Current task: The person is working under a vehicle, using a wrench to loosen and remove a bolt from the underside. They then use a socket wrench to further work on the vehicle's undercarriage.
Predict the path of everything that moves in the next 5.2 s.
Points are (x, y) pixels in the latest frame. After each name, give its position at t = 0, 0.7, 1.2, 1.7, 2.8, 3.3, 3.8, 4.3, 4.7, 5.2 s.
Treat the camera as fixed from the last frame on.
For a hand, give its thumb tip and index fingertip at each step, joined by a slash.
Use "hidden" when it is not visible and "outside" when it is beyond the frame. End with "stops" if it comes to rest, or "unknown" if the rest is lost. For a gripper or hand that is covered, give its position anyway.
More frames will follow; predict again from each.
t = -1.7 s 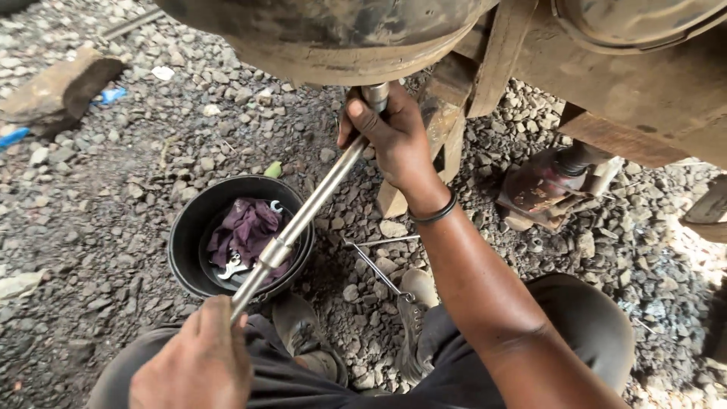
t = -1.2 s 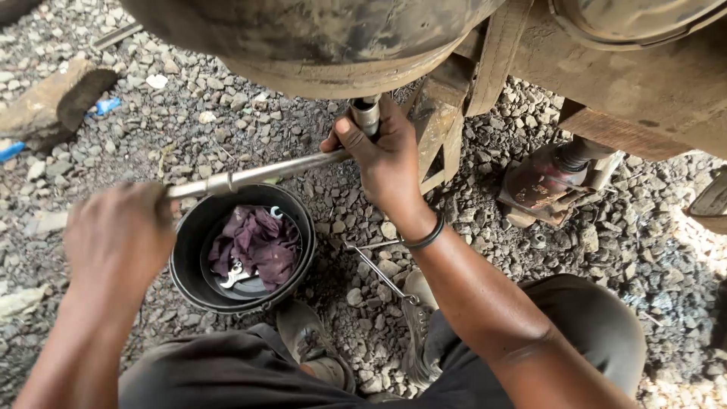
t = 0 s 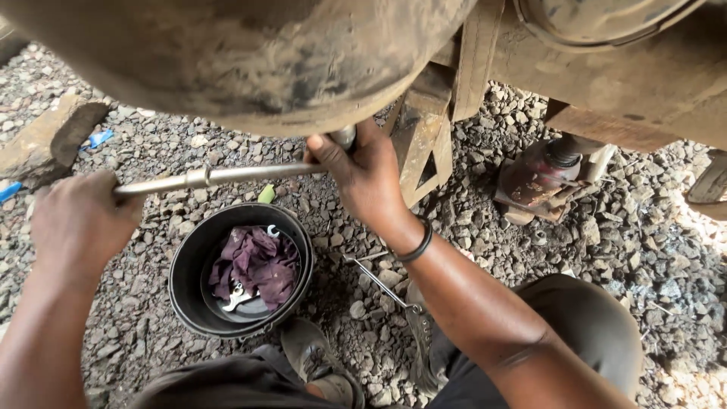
long steel L-handle socket wrench: (199, 178) (252, 313) (216, 283) (213, 149) (194, 175) (196, 237) (265, 325) (217, 286) (203, 167) (215, 143)
left hand: (140, 193)/(113, 207) outside (129, 358)/(111, 376) (125, 141)/(128, 144) (130, 191)/(107, 192) (113, 293)/(85, 307) outside (112, 378)/(110, 385) (100, 167)/(106, 172) (130, 140)/(127, 144)
right hand: (314, 142)/(322, 133) (309, 150)/(309, 140) (315, 164)/(317, 161) (315, 146)/(326, 126) (319, 137)/(330, 132) (317, 142)/(326, 110) (323, 160)/(322, 164) (316, 169)/(318, 168) (325, 150)/(333, 121) (323, 139)/(333, 130)

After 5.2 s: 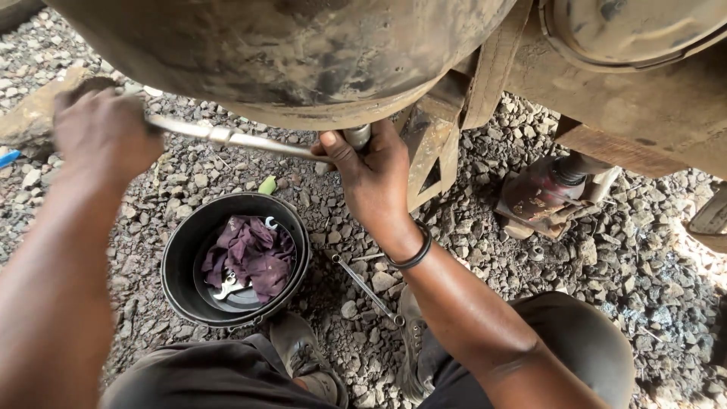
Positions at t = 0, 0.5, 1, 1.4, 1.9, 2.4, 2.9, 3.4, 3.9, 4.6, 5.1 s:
long steel L-handle socket wrench: (220, 135) (186, 180) (179, 194) (261, 316) (241, 298) (193, 178) (213, 137) (191, 164) (228, 277) (212, 257) (206, 142)
left hand: (137, 130)/(134, 134) (110, 200)/(76, 209) (87, 225)/(68, 234) outside outside/(130, 408) (87, 182)/(81, 184) (114, 123)/(119, 120) (99, 183)/(80, 184) outside (103, 351)/(100, 355) (121, 137)/(116, 143)
right hand: (328, 135)/(338, 127) (320, 135)/(328, 135) (313, 142)/(327, 119) (325, 152)/(326, 148) (325, 160)/(326, 160) (321, 146)/(332, 126) (320, 145)/(339, 126) (324, 134)/(335, 115) (326, 132)/(327, 131) (326, 142)/(325, 143) (319, 126)/(325, 114)

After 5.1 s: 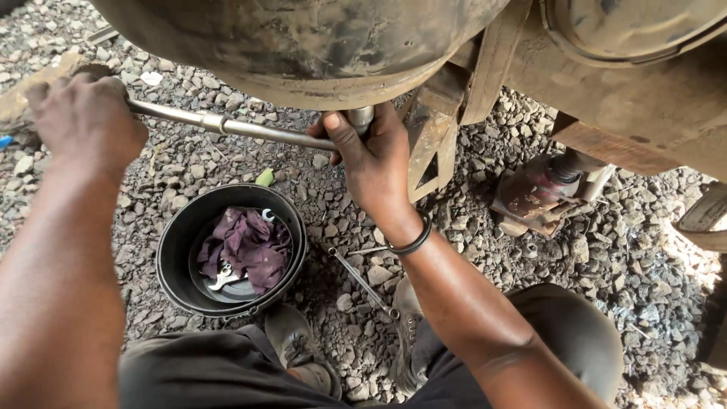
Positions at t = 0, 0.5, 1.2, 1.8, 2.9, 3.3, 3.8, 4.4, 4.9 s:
long steel L-handle socket wrench: (214, 123) (190, 167) (248, 286) (205, 231) (187, 182) (279, 297) (258, 292) (204, 136) (201, 157)
left hand: (124, 113)/(118, 119) (98, 192)/(76, 188) outside (98, 310)/(85, 317) (92, 219)/(61, 232) outside outside (85, 132)/(80, 136) (98, 179)/(75, 183)
right hand: (334, 112)/(340, 101) (321, 119)/(333, 100) (341, 132)/(333, 140) (339, 135)/(341, 128) (333, 118)/(335, 93) (347, 128)/(338, 126) (333, 143)/(335, 148) (337, 122)/(346, 106) (338, 117)/(346, 102)

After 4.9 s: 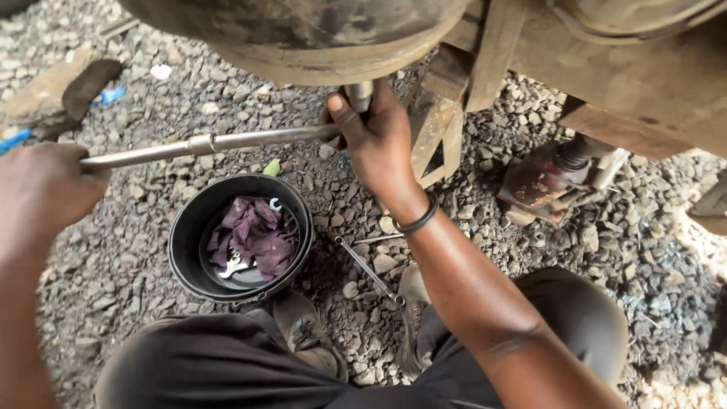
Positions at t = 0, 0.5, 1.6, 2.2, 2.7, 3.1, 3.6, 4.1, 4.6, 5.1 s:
long steel L-handle socket wrench: (202, 144) (257, 250) (214, 114) (196, 155) (275, 263) (253, 261) (213, 107) (192, 136) (242, 244) (238, 256)
left hand: (104, 170)/(82, 174) (159, 407)/outside (100, 113)/(100, 95) (114, 187)/(102, 184) outside (159, 383)/(147, 372) (115, 105)/(120, 107) (121, 151)/(106, 158) (171, 379)/(128, 387) (139, 350)/(132, 348)
right hand: (332, 100)/(340, 86) (332, 98)/(333, 90) (330, 92)/(339, 81) (322, 94)/(329, 84) (340, 100)/(338, 103) (327, 119)/(332, 116) (324, 96)/(330, 83) (325, 93)/(330, 87) (324, 83)/(324, 88) (323, 126)/(328, 122)

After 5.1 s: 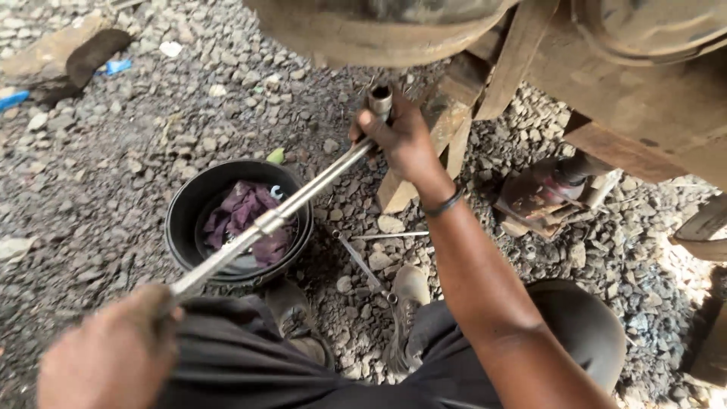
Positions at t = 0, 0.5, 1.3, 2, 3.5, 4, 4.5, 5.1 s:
long steel L-handle socket wrench: (269, 223) (243, 70) (210, 107) (267, 227) (209, 125) (265, 236) (218, 151) (230, 96)
left hand: (167, 305)/(158, 303) (130, 56)/(135, 65) (122, 124)/(97, 124) (165, 336)/(148, 314) (115, 162)/(89, 175) (180, 342)/(161, 329) (97, 180)/(98, 201) (159, 103)/(130, 105)
right hand: (361, 107)/(365, 105) (366, 77)/(375, 69) (359, 70)/(365, 67) (364, 93)/(361, 95) (362, 55)/(366, 47) (375, 90)/(367, 102) (376, 91)/(371, 89) (378, 72)/(375, 65)

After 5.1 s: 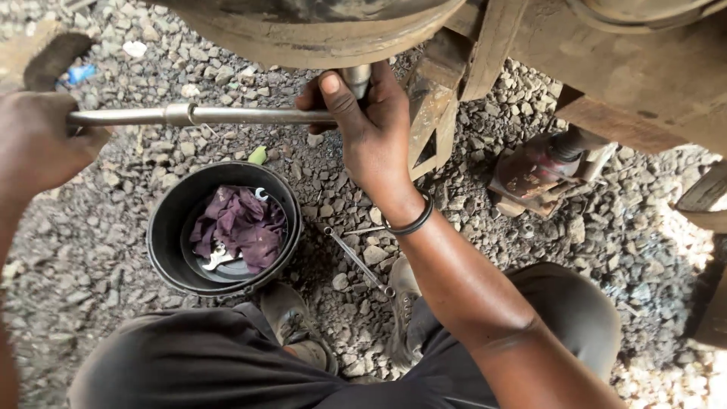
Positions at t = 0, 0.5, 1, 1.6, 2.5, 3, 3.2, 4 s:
long steel L-handle socket wrench: (179, 115) (152, 163) (235, 278) (176, 104) (158, 177) (234, 271) (206, 238) (161, 117)
left hand: (110, 123)/(78, 129) (62, 204)/(31, 221) outside/(130, 406) (81, 103)/(74, 96) (59, 223)/(33, 250) outside (77, 336)/(76, 344) (72, 138)/(47, 142)
right hand: (332, 83)/(330, 73) (303, 69)/(308, 56) (314, 119)/(311, 119) (317, 90)/(321, 73) (305, 78)/(309, 70) (314, 110)/(313, 108) (319, 104)/(319, 108) (319, 78)/(319, 65)

